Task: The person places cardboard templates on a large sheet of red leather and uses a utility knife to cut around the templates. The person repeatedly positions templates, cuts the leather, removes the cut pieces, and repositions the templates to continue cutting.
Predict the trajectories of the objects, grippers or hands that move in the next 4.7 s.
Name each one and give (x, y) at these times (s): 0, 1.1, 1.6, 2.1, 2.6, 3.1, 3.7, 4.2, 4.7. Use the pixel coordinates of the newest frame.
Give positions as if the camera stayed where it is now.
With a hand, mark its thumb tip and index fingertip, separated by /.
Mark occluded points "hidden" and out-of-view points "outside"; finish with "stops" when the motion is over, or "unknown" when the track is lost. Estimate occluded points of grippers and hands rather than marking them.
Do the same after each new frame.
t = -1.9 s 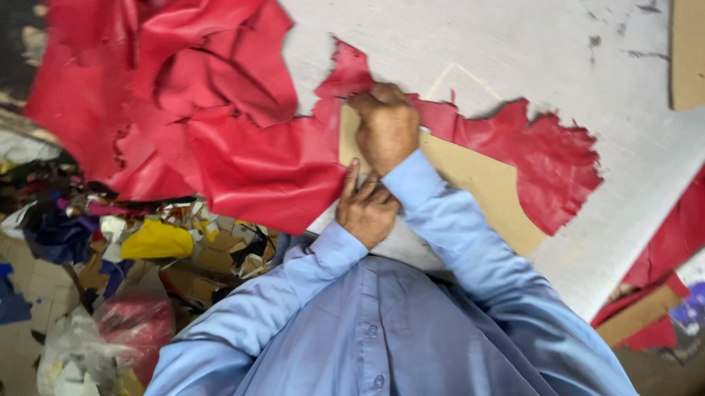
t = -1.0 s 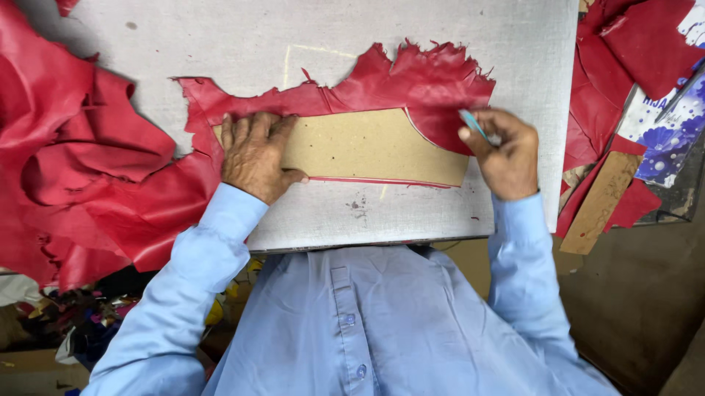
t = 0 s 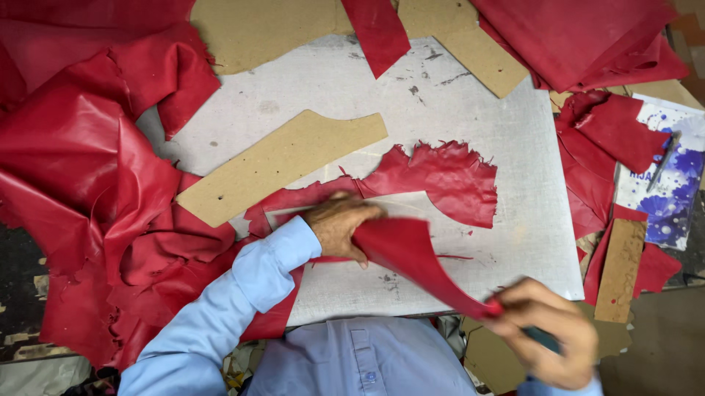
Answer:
long curved cardboard template: (281, 162) (281, 162) (281, 162) (281, 162) (281, 162) (281, 162) (296, 136) (496, 234) (570, 389)
teal utility knife: (540, 338) (409, 285) (454, 292) (470, 216) (448, 161) (469, 171) (466, 237) (464, 284) outside
cut red leather panel: (413, 255) (351, 256) (378, 313) (384, 247) (383, 203) (377, 210) hidden hidden hidden
left hand: (361, 267)/(380, 224) (377, 190)/(388, 164) (370, 329)/(402, 278) (351, 260)/(350, 257) (352, 236)/(328, 202) (347, 241)/(330, 205) (285, 177)/(260, 128) (440, 260)/(440, 233) outside
right hand: (509, 334)/(498, 324) (377, 304)/(368, 264) (442, 331)/(422, 290) (449, 235)/(450, 231) (440, 178)/(448, 164) (437, 180)/(438, 165) unknown

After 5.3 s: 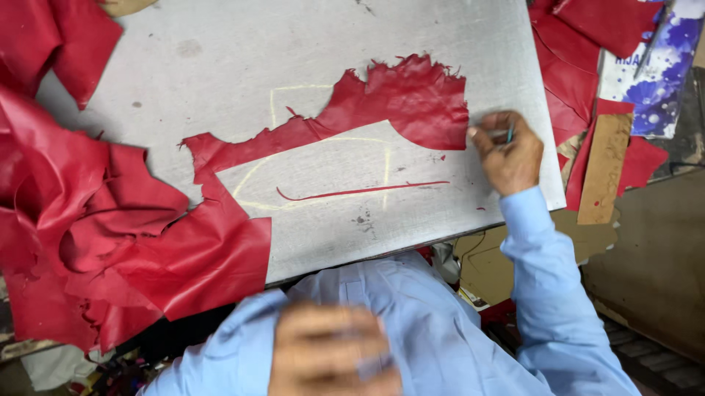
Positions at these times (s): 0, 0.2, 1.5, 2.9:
teal utility knife: (510, 133) (496, 94) (466, 72) (467, 105)
large red leather sheet: (116, 231) (110, 228) (98, 233) (121, 216)
ragged red leather scrap: (391, 101) (399, 105) (415, 99) (419, 114)
left hand: (383, 338)/(386, 330) (285, 145)/(257, 110) (230, 190)/(202, 164) (270, 204)/(249, 156)
right hand: (466, 136)/(480, 126) (458, 104)/(481, 94) (430, 92)/(446, 81) (442, 129)/(451, 107)

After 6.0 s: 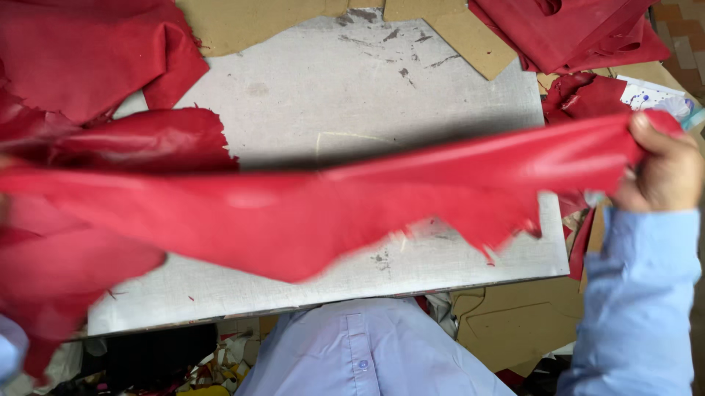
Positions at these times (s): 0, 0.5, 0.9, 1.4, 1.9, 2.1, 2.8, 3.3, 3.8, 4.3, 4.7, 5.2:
teal utility knife: hidden (507, 142) (497, 188) (498, 220) (497, 236) (499, 229) (502, 196) stops
large red leather sheet: (275, 215) (251, 139) (264, 182) (273, 202) (265, 206) (274, 203) (254, 210) (309, 154) stops
trapezoid cardboard template: (416, 9) (416, 9) (416, 9) (416, 9) (416, 9) (416, 9) (416, 9) (416, 9) (416, 9) outside (417, 4) (320, 215)
left hand: (32, 285)/(22, 270) (36, 284)/(43, 264) (38, 315)/(56, 292) (106, 348)/(82, 315) (59, 270)/(14, 288) (75, 283)/outside (71, 294)/outside (396, 234)/(394, 184) (446, 93)/(428, 40) (413, 194)/(404, 146) (413, 194)/(400, 144) (310, 221)/(304, 211)
right hand: (639, 114)/(639, 118) (472, 132)/(489, 117) (463, 179)/(482, 165) (462, 209)/(496, 186) (454, 227)/(489, 209) (458, 225)/(488, 211) (280, 238)/(305, 183) (410, 169)/(458, 128) outside outside (464, 1)/outside (402, 225)/(388, 202)

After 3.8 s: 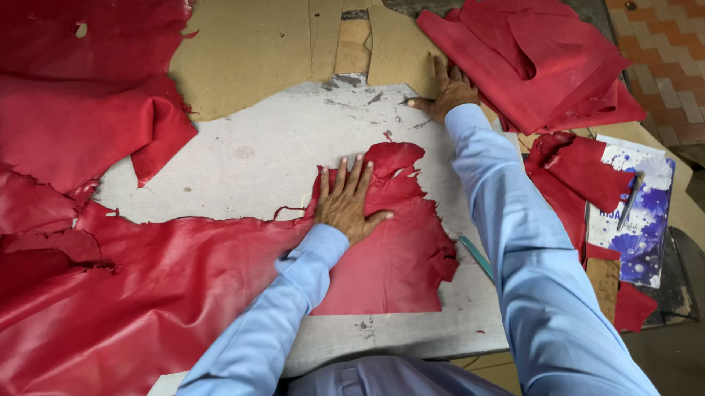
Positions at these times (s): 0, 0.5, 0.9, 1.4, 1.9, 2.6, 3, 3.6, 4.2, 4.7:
trapezoid cardboard template: (399, 51) (387, 61) (370, 94) (287, 332) (320, 358) (334, 317) (324, 315) (315, 315) (333, 313) (335, 310)
left hand: (394, 218)/(369, 163) (366, 341)/(352, 284) (365, 345)/(347, 284) (250, 391)/(250, 364) (314, 363)/(331, 332) outside/(266, 333) (299, 395)/(281, 355) (281, 336)/(270, 312) (295, 390)/(278, 359) (292, 387)/(282, 368)
right hand: (406, 108)/(437, 57) (408, 91)/(410, 81) (401, 124)/(398, 106) outside/(328, 379) (359, 375)/(379, 325) (377, 375)/(389, 349) (371, 389)/(379, 367) outside/(373, 377) (374, 381)/(380, 360) (377, 379)/(384, 359)

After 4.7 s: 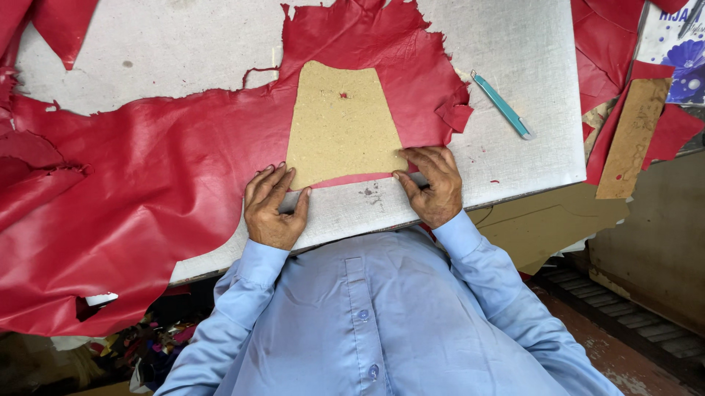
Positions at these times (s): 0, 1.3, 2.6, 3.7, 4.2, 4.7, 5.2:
teal utility knife: (500, 105) (500, 105) (500, 105) (500, 105) (473, 65) (378, 96) (259, 135)
trapezoid cardboard template: (343, 124) (333, 131) (317, 127) (302, 124) stops
left hand: (305, 190)/(291, 170) (292, 188)/(280, 168) (293, 187)/(255, 158) (369, 217)/(346, 158) (368, 220)/(348, 157) (378, 221)/(357, 151) (361, 195)/(358, 153)
right hand: (394, 176)/(402, 152) (388, 175)/(396, 155) (386, 172)/(388, 153) (539, 35)/(554, 10) (501, 65)/(494, 58) (307, 145)/(289, 142) (309, 172)/(279, 177)

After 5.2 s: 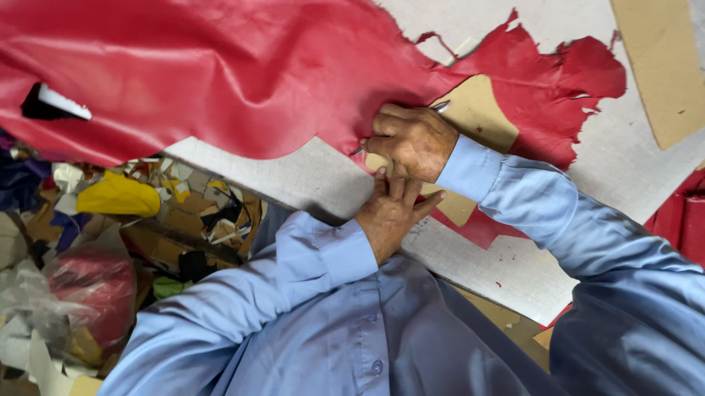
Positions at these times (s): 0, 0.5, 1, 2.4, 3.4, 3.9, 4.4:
teal utility knife: (424, 112) (561, 62) (569, 88) (563, 139) (572, 173) (542, 195) (481, 316)
left hand: (408, 220)/(444, 190) (419, 221)/(454, 200) (476, 136)/(509, 107) (447, 190)/(505, 105) (449, 172)/(534, 133) (446, 192)/(541, 130) (423, 158)/(504, 144)
right hand: (398, 165)/(373, 142) (524, 89)/(503, 79) (554, 98)/(551, 89) (539, 147)/(537, 135) (530, 169)/(551, 152) (517, 175)/(534, 160) (463, 296)/(465, 275)

